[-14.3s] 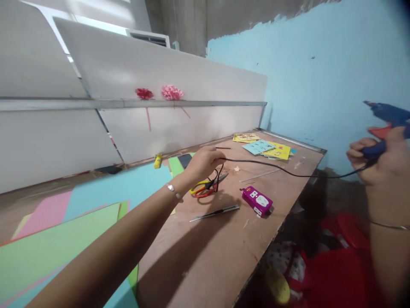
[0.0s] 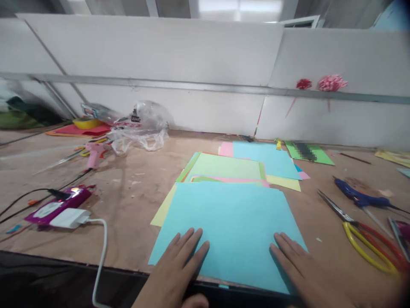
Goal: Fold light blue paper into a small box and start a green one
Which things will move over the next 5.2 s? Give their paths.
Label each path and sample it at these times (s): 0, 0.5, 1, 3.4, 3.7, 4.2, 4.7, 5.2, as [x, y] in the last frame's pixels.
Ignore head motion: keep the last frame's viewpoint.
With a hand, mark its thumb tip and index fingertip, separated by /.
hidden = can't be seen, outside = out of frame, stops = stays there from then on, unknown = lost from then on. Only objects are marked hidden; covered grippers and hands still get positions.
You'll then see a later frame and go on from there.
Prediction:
light blue paper sheet: [229, 231] [227, 238] [249, 172] [243, 246] [249, 222] [251, 205] [248, 212] [244, 208]
left hand: [205, 292]/[208, 247] [194, 278]/[201, 267] [195, 142]/[197, 148] [211, 203]/[220, 186] [223, 202]/[232, 183] [221, 175]/[225, 173] [218, 188]/[218, 188] [218, 183]/[217, 186]
right hand: [288, 292]/[272, 250] [308, 291]/[283, 270] unknown

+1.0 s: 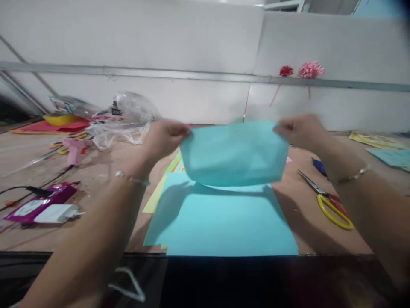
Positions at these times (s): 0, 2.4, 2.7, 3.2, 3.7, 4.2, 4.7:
light blue paper sheet: [233, 156] [230, 221] [234, 199] [236, 187] [235, 194] [232, 191] [231, 181]
left hand: [178, 127]/[182, 135] [199, 186]/[207, 171] [209, 184]/[217, 167] [209, 162]/[213, 161] [207, 175]/[208, 175] [207, 170]/[206, 173] [206, 162]/[206, 164]

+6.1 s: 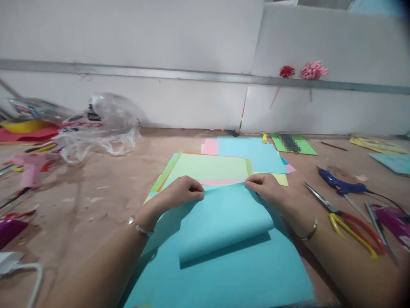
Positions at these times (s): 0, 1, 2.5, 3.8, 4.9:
smartphone: [289, 143] [287, 138] [224, 181] [289, 141] [290, 144]
light blue paper sheet: [224, 221] [229, 216] [222, 249] [231, 225] [210, 251]
left hand: [205, 196]/[200, 200] [206, 193]/[209, 193] [227, 197]/[230, 178] [213, 230]/[221, 203] [218, 209]/[217, 188]
right hand: [247, 184]/[245, 188] [285, 141]/[291, 142] [236, 199]/[244, 176] [288, 151]/[305, 142] [268, 267]/[255, 273]

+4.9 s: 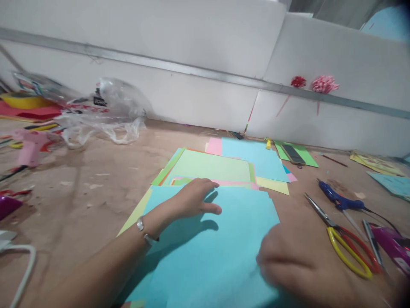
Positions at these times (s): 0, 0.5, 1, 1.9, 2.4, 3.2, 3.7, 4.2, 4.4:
light blue paper sheet: [215, 252] [220, 243] [228, 222] [229, 245] [235, 241] [234, 241] [242, 231] [238, 228] [235, 227]
left hand: [220, 210]/[219, 188] [211, 219]/[215, 200] [210, 200]/[209, 202] [224, 232]/[229, 201] [220, 217]/[216, 219] [221, 214]/[217, 212] [207, 204]/[208, 203] [204, 200]/[204, 199] [201, 200]/[204, 200]
right hand: [272, 275]/[258, 279] [256, 216]/[259, 222] [254, 203]/[258, 204] [255, 212]/[255, 196] [262, 197]/[261, 207] [261, 198]/[260, 206] [266, 193]/[263, 194] [261, 194]/[260, 198] [260, 197]/[259, 202]

